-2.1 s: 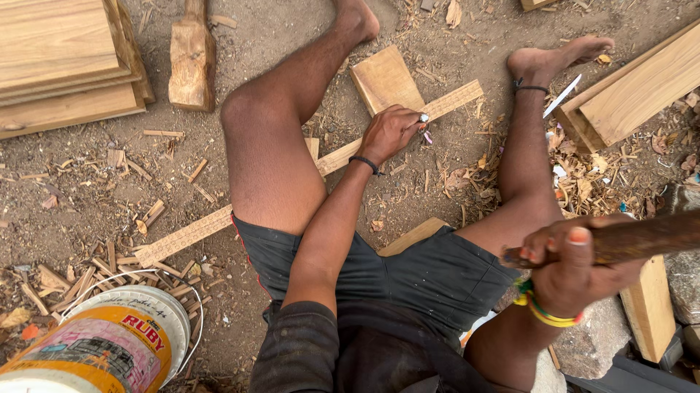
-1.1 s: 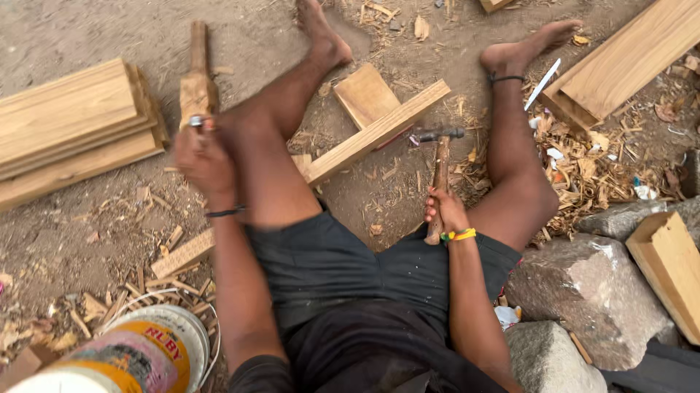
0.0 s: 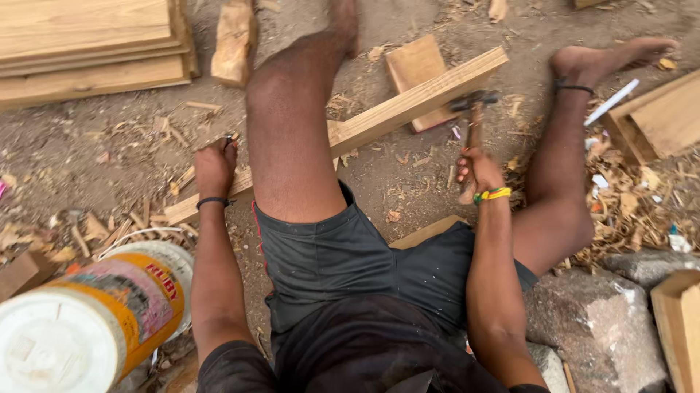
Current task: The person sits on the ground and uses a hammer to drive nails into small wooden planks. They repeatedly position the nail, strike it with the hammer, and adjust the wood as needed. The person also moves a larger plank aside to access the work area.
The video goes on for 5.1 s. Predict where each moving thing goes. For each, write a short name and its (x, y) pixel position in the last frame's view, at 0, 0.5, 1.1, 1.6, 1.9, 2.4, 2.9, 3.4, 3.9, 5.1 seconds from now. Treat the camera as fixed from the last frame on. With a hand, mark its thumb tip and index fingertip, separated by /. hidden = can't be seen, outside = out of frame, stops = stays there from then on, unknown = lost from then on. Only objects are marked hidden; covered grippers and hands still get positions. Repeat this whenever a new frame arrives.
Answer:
small metal punch: (230, 139) hidden hidden hidden hidden hidden hidden hidden (200, 140) (425, 85)
long patterned wooden strip: (341, 136) (335, 140) (337, 141) (349, 142) (357, 139) (359, 139) (368, 125) (359, 134) (360, 140) (355, 143)
left hand: (236, 141)/(233, 149) (240, 152)/(238, 148) (287, 170)/(277, 160) (286, 175)/(274, 169) (288, 152)/(294, 150) (296, 153)/(299, 149) (288, 155)/(290, 149) (233, 160)/(231, 155) (201, 138)/(199, 136) (428, 91)/(420, 90)
right hand: (466, 153)/(465, 151) (475, 145)/(471, 153) (473, 153)/(468, 158) (468, 155)/(461, 157) (467, 159)/(461, 160) (464, 157)/(461, 159) (463, 159)/(459, 162) (460, 158)/(454, 163) (460, 157)/(457, 163) (452, 162)/(451, 165)

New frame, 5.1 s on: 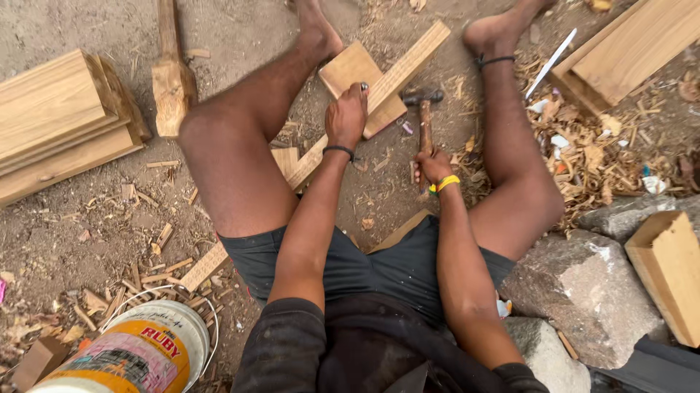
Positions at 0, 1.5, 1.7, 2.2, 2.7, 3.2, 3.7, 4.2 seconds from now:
hammer with wooden handle: (425, 133) (424, 151) (429, 153) (431, 154) (439, 157) (456, 177) (586, 152) (516, 192)
small metal punch: (363, 88) (388, 101) (392, 100) (383, 93) (382, 87) (391, 91) (395, 98) (388, 84)
left hand: (367, 95)/(360, 94) (388, 108)/(388, 101) (393, 105)/(392, 97) (384, 98)/(380, 91) (381, 93)/(379, 83) (389, 99)/(388, 90) (395, 107)/(394, 96) (390, 98)/(388, 88)
right hand: (417, 155)/(417, 157) (421, 175)/(423, 176) (423, 172)/(422, 180) (426, 173)/(428, 175) (433, 177)/(433, 178) (444, 206)/(446, 202) (512, 203)/(531, 193) (483, 212)/(489, 210)

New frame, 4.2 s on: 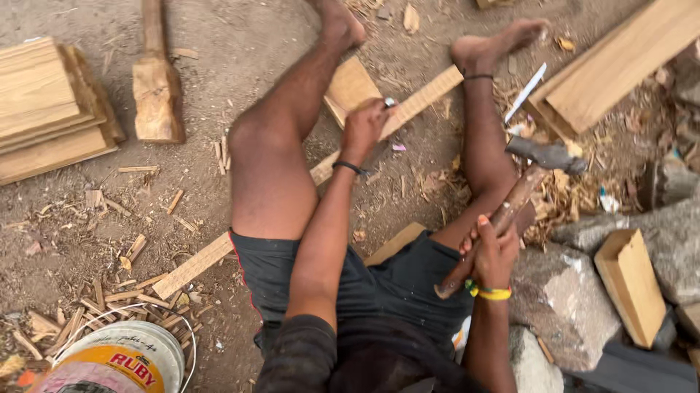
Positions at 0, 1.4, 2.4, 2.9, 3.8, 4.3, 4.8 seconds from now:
hammer with wooden handle: (512, 205) (443, 154) (493, 165) (515, 144) (475, 151) (582, 179) (482, 162)
small metal punch: (388, 104) (399, 125) (391, 108) (404, 120) (399, 122) (411, 123) (397, 121)
left hand: (390, 117)/(388, 108) (397, 124)/(400, 112) (395, 117)/(395, 113) (405, 128)/(403, 124) (401, 131)/(401, 132) (409, 130)/(412, 123) (401, 129)/(402, 122)
right hand: (483, 224)/(487, 222) (442, 183)/(455, 176) (471, 181)/(476, 180) (486, 170)/(496, 163) (460, 183)/(476, 177) (537, 170)/(542, 170) (461, 189)/(469, 186)

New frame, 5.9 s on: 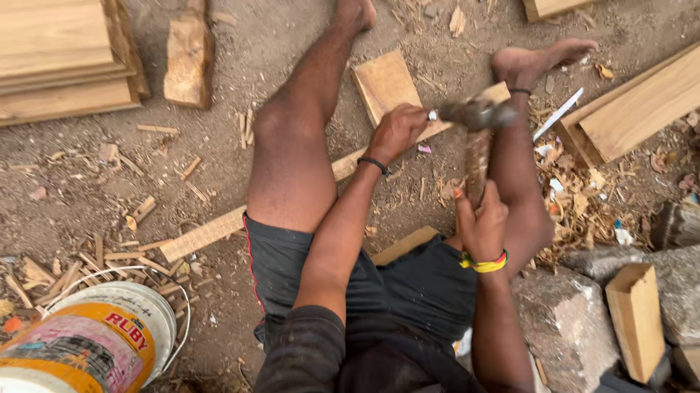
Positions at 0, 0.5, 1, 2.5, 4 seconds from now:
hammer with wooden handle: (477, 166) (629, 225) (475, 179) (618, 192) (529, 162)
right hand: (460, 192)/(471, 188) (588, 206)/(597, 200) (461, 197)/(473, 197) (551, 201)/(554, 205) (488, 186)/(505, 179)

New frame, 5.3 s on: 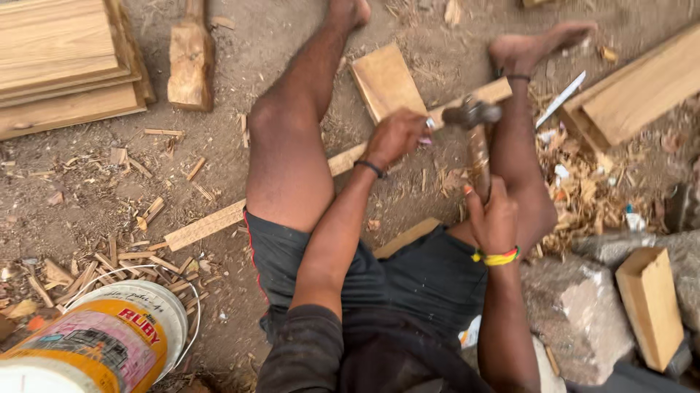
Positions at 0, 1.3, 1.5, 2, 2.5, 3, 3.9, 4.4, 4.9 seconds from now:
hammer with wooden handle: (479, 158) (518, 153) (603, 195) (587, 180) (510, 185) (633, 229) (633, 252) (447, 153) (617, 245)
small metal punch: (429, 123) (418, 115) (418, 118) (421, 121) (417, 125) (419, 129) (407, 115) stops
left hand: (422, 132)/(423, 127) (419, 121)/(418, 116) (418, 124)/(418, 118) (417, 127)/(420, 118) (415, 129)/(417, 125) (419, 133)/(420, 126) (407, 121)/(408, 113) (409, 123)/(409, 115) (413, 122)/(413, 117)
right hand: (467, 189)/(479, 186) (489, 180)/(494, 175) (560, 200)/(561, 192) (523, 187)/(526, 178) (477, 193)/(482, 188) (545, 217)/(558, 208) (582, 233)/(581, 214) (440, 173)/(454, 175) (558, 228)/(555, 211)

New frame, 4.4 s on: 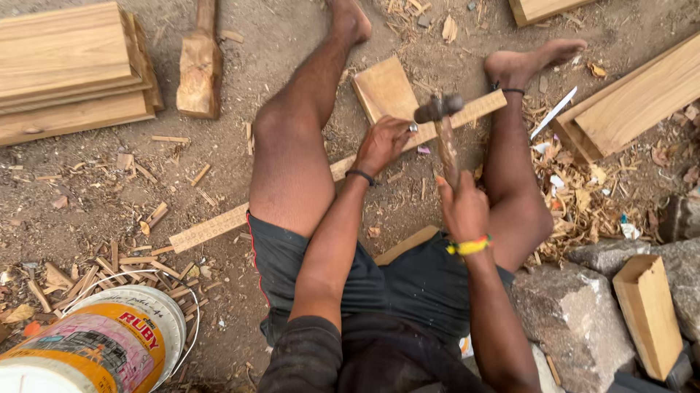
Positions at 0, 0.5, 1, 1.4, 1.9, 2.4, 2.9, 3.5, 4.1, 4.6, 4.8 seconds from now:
hammer with wooden handle: (448, 155) (602, 211) (472, 163) (516, 183) (592, 215) (458, 179) (412, 246) stops
small metal punch: (412, 129) (415, 131) (419, 137) (413, 136) (417, 138) (410, 127) (403, 129) (380, 117) (384, 112) (395, 114) (394, 121)
long patterned wooden strip: (340, 169) (340, 169) (340, 169) (340, 169) (340, 169) (340, 169) (345, 175) (340, 168) (376, 138) (377, 144) (381, 150)
small rectangular wooden block: (386, 92) (386, 92) (386, 92) (386, 92) (386, 92) (386, 92) (386, 92) (386, 92) (414, 102) (408, 122) (407, 133)
left hand: (412, 138)/(412, 131) (415, 137)/(415, 133) (414, 141)/(417, 135) (412, 140)/(412, 134) (417, 143)/(418, 137) (411, 135)/(411, 130) (408, 137)/(400, 127) (392, 142)/(376, 116) (396, 134)/(380, 113) (404, 136)/(389, 115) (404, 142)/(389, 117)
right hand: (442, 183)/(455, 184) (554, 219)/(551, 205) (462, 197)/(477, 193) (481, 211)/(485, 204) (554, 222)/(553, 212) (445, 204)/(447, 211) (392, 233)/(393, 236) (400, 187)/(408, 183) (386, 156)/(423, 122) (383, 171)/(409, 152) (382, 185)/(411, 160)

